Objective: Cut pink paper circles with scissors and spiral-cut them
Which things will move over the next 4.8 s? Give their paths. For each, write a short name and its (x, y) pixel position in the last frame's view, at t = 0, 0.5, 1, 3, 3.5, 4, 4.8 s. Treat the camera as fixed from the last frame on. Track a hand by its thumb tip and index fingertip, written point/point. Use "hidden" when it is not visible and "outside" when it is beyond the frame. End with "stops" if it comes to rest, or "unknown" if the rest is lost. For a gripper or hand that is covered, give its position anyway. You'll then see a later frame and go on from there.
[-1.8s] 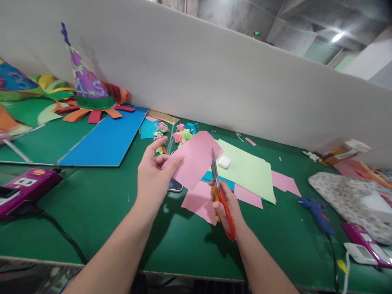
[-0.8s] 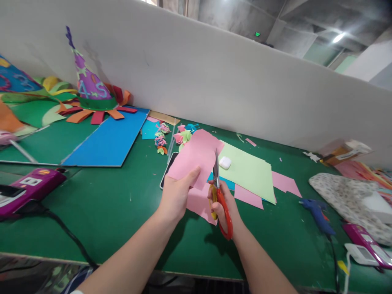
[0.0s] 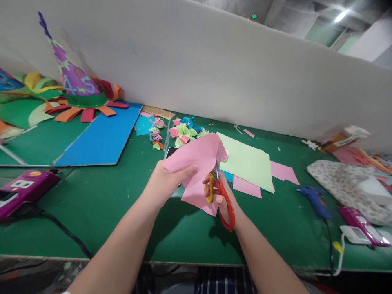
scissors with red and yellow handles: (218, 183) (217, 182) (216, 182) hidden hidden (264, 278) (270, 262)
pink paper piece: (196, 159) (195, 159) (190, 155) (222, 178) (231, 187) (229, 190) (242, 203)
left hand: (199, 167)/(193, 164) (197, 166)/(190, 160) (190, 161)/(185, 159) (220, 182)/(210, 172) (229, 192)/(214, 166) (228, 195)/(203, 162) (244, 213)/(211, 166)

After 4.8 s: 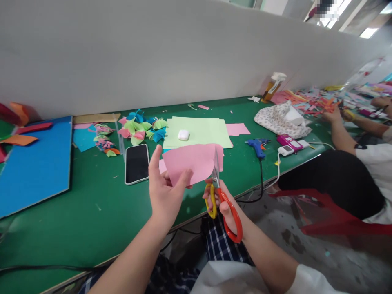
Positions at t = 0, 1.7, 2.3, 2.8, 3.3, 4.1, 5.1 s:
scissors with red and yellow handles: (219, 190) (218, 191) (218, 192) (220, 189) (218, 191) (212, 196) (215, 194)
pink paper piece: (192, 163) hidden (188, 161) (196, 165) (191, 162) (178, 158) (189, 161)
right hand: (225, 203)/(206, 183) (219, 202)/(209, 188) (218, 205)/(208, 190) (224, 202)/(210, 182) (221, 204)/(210, 188) (214, 209)/(204, 197) (221, 213)/(204, 186)

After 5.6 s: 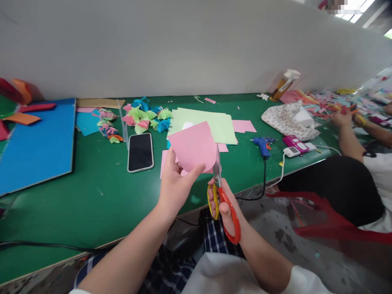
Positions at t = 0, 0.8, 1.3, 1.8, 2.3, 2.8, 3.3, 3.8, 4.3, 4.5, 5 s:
pink paper piece: (194, 148) (195, 145) (208, 151) (207, 148) (197, 150) (201, 155) (196, 150) (198, 156) (191, 154) (195, 157) (193, 157)
left hand: (204, 164)/(186, 144) (200, 161)/(173, 134) (207, 168)/(188, 137) (203, 164)/(180, 134) (200, 159)/(172, 132) (204, 167)/(179, 129) (196, 160)/(165, 128) (198, 164)/(172, 129) (191, 156)/(161, 126) (193, 159)/(167, 127) (192, 158)/(169, 129)
right hand: (224, 206)/(209, 185) (220, 205)/(210, 187) (229, 205)/(213, 178) (227, 200)/(215, 183) (219, 210)/(208, 187) (224, 210)/(209, 184) (217, 207)/(209, 188) (222, 213)/(208, 183) (217, 212)/(207, 190) (218, 215)/(205, 183) (217, 206)/(207, 189)

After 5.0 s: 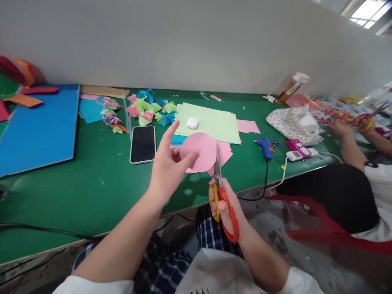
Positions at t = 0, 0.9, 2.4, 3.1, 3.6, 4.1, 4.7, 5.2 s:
scissors with red and yellow handles: (220, 189) (220, 185) hidden (188, 150) stops
pink paper piece: (198, 153) (200, 154) (177, 136) (159, 125) (163, 127) (159, 125) (153, 121) (150, 119)
left hand: (198, 153)/(176, 122) (199, 154)/(181, 124) (185, 140)/(181, 139) (167, 128)/(158, 122) (170, 129)/(161, 122) (167, 128)/(149, 115) (160, 124)/(140, 111) (154, 123)/(132, 110)

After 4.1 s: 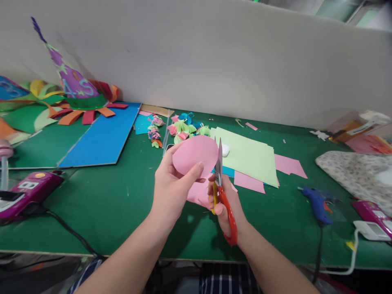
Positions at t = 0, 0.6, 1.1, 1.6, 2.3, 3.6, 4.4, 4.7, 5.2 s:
pink paper piece: (195, 157) (191, 152) (188, 149) (184, 153) (191, 158) (185, 154) (183, 150) (191, 154) (194, 155)
left hand: (203, 162)/(188, 144) (197, 158)/(181, 139) (192, 155)/(175, 137) (197, 156)/(188, 153) (206, 161)/(200, 162) (199, 157)/(191, 156) (193, 155)/(186, 154) (201, 158)/(194, 159) (204, 161)/(195, 161)
right hand: (222, 212)/(207, 181) (216, 213)/(207, 184) (214, 213)/(206, 187) unknown

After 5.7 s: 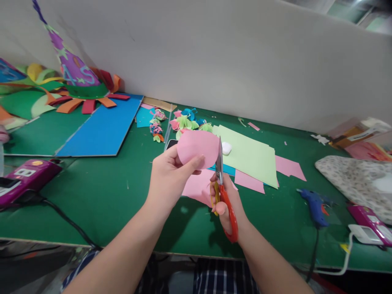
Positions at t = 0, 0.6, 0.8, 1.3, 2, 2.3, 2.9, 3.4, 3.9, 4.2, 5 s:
scissors with red and yellow handles: (221, 185) (220, 185) (220, 185) (219, 187) (222, 184) (223, 184) (221, 185) (239, 176) (231, 179) (226, 181) (222, 184)
pink paper piece: (198, 149) (195, 147) (195, 146) (193, 143) (201, 151) (201, 152) (195, 147) (207, 183) (210, 162) (202, 153) (204, 154)
left hand: (207, 157)/(198, 156) (202, 153)/(194, 152) (201, 152)/(193, 151) (196, 152)/(188, 144) (206, 157)/(198, 157) (205, 156)/(198, 153) (195, 151)/(189, 144) (207, 180)/(210, 162) (216, 170)/(209, 150) (209, 156)/(201, 148) (211, 158)/(204, 154)
right hand: (226, 206)/(210, 182) (222, 210)/(210, 184) (222, 210)/(210, 184) (218, 207)/(210, 186) (223, 213)/(210, 179) (221, 209)/(211, 181) (220, 207)/(211, 185) (217, 178)/(226, 172) unknown

